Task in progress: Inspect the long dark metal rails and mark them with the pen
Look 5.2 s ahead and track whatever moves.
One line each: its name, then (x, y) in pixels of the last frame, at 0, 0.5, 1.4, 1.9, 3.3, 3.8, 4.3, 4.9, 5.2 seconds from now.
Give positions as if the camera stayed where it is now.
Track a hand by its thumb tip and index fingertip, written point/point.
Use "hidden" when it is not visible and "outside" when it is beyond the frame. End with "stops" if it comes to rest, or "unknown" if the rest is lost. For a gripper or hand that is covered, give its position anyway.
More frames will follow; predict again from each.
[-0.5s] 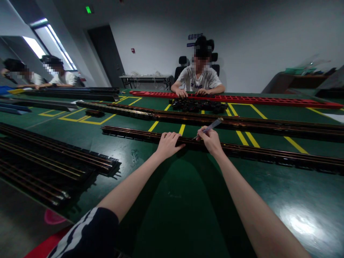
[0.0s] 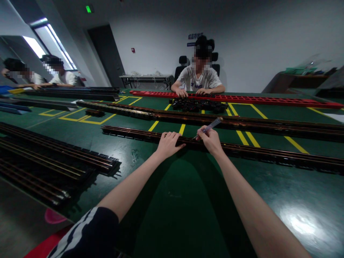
left hand: (185, 143)/(181, 137) (184, 143)/(181, 137) (184, 143)/(181, 137) (184, 143)/(181, 137) (177, 142)/(182, 136) (175, 142)/(182, 136) stops

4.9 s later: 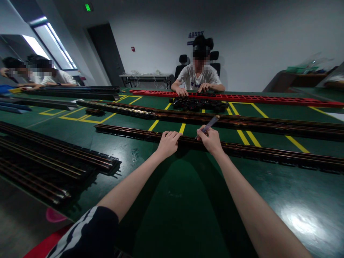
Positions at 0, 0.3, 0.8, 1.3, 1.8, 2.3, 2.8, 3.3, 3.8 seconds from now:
grey marker pen: (209, 125) (209, 125) (209, 125) (208, 125) (211, 129) (217, 131) (223, 131) (227, 132) (227, 132)
left hand: (174, 141)/(183, 136) (174, 142)/(182, 136) (178, 142)/(184, 135) (182, 143)/(186, 137) (186, 143)/(185, 138) (188, 143)/(193, 138) (198, 145)/(197, 138) stops
right hand: (196, 129)/(197, 135) (196, 129)/(198, 135) (196, 130)/(198, 134) (196, 132)/(196, 135) (198, 133)/(198, 136) (203, 133)/(204, 136) (207, 132)/(209, 137) (211, 133)/(212, 139) (211, 135)/(213, 139)

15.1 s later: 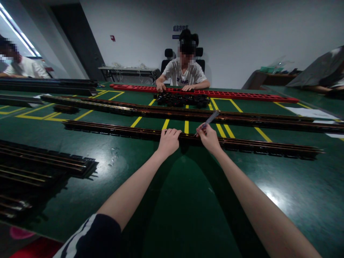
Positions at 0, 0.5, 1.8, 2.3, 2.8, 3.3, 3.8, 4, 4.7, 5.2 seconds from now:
grey marker pen: (209, 121) (210, 122) (217, 130) (217, 129) (218, 128) (218, 128) (217, 127) stops
left hand: (176, 137)/(183, 132) (184, 140)/(182, 131) (186, 139)/(182, 133) (183, 138)/(183, 132) (180, 138)/(185, 132) stops
right hand: (195, 126)/(197, 131) (196, 127)/(198, 131) (203, 132)/(204, 136) stops

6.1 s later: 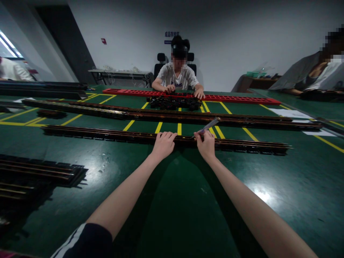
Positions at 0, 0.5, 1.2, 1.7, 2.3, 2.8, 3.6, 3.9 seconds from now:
left hand: (172, 140)/(178, 135) (172, 140)/(177, 135) (172, 140)/(177, 135) (171, 140)/(178, 135) (168, 139)/(174, 135) (180, 142)/(177, 135) (176, 140)/(177, 135) (176, 140)/(177, 135)

